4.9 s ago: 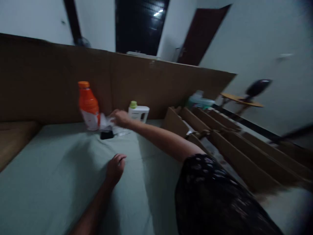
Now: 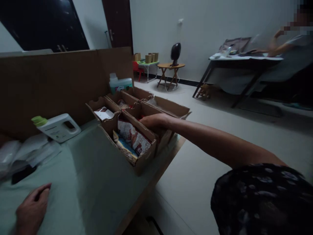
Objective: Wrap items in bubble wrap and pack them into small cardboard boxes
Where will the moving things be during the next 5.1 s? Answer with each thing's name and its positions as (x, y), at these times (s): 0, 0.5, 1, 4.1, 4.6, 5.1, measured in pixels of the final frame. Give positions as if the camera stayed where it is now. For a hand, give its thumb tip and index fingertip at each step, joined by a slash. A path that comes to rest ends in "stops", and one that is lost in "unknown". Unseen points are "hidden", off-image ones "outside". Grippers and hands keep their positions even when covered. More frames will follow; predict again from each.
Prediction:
flat bubble wrap sheet: hidden hidden hidden (138, 75) (5, 139) outside
rolled bubble wrap: hidden hidden (73, 115) (32, 141) stops
left hand: (46, 187)/(50, 185) (44, 187)/(52, 181) (52, 173)/(59, 170) (41, 184)/(56, 171) (27, 183)/(39, 174) (26, 180)/(44, 169)

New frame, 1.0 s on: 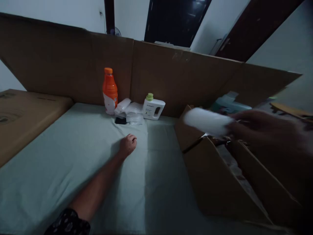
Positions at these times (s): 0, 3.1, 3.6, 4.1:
flat bubble wrap sheet: hidden outside (151, 106) (126, 98)
rolled bubble wrap: (208, 122) (135, 108) stops
left hand: (134, 139)/(137, 139) (138, 145)/(146, 144) (131, 137)/(136, 136) (129, 133)/(136, 133)
right hand: (205, 117)/(206, 119) outside (164, 90)/(165, 91) (123, 100)/(126, 92)

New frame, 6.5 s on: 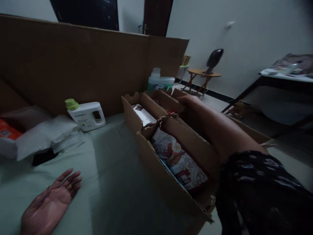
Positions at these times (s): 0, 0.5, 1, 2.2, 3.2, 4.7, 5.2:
small cardboard box with snack packets: (174, 163) (174, 163) (174, 163) (174, 163) (174, 163) outside outside
folded bubble wrap: hidden hidden (113, 82) (66, 121) stops
left hand: (55, 181)/(70, 168) (52, 182)/(70, 167) (54, 179)/(68, 168) (50, 178)/(64, 166) (132, 161)/(131, 144) outside outside

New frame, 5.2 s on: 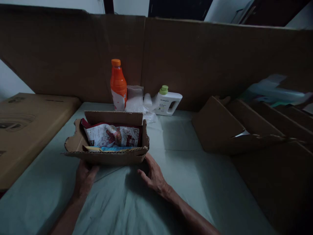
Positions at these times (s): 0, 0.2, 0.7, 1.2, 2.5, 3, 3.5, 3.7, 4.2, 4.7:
flat bubble wrap sheet: (135, 98) (135, 98) (135, 98) (135, 98) (138, 100) (158, 158) (157, 161) (157, 161) (157, 161) (156, 165)
left hand: (99, 162)/(93, 151) (99, 161)/(93, 152) (98, 161)/(93, 152) (99, 161)/(94, 152) (99, 159)/(94, 151) (98, 161)/(94, 150) (95, 161)/(90, 152) (94, 161)/(90, 154) (95, 160)/(91, 152) (83, 165)/(74, 152)

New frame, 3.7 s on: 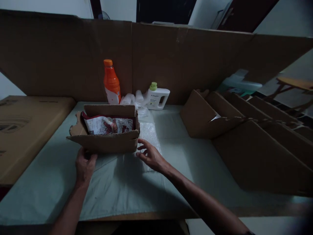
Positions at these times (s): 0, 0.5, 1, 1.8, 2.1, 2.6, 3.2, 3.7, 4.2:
flat bubble wrap sheet: (150, 141) (150, 141) (150, 147) (153, 165) (153, 163) (154, 171) (156, 171) (154, 166) (144, 184)
left hand: (96, 151)/(91, 146) (97, 150)/(92, 144) (86, 154)/(77, 144) (142, 180)/(143, 167) (142, 178)/(144, 166) (141, 187)/(145, 176) (147, 175)/(147, 169) (145, 170)/(144, 160) (146, 186)/(133, 167)
right hand: (138, 153)/(136, 140) (136, 157)/(134, 142) (157, 173)/(150, 166) (163, 182)/(158, 176) (158, 192)/(152, 186) (158, 188)/(153, 181) (160, 186)/(155, 180) (157, 180)/(154, 174) (153, 189)/(148, 186)

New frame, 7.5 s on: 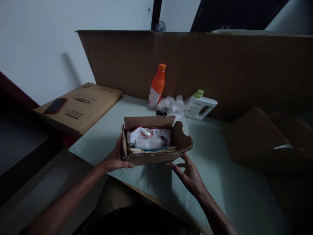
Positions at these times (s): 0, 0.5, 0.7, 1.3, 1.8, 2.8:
small cardboard box with snack packets: (153, 142) (128, 123) (102, 103) (104, 83) (111, 83) (109, 86)
right hand: (171, 162)/(173, 151) (147, 134)/(150, 128) (129, 120)/(136, 106) (136, 139)/(134, 127) (135, 139)/(132, 130) (275, 144)/(272, 144)

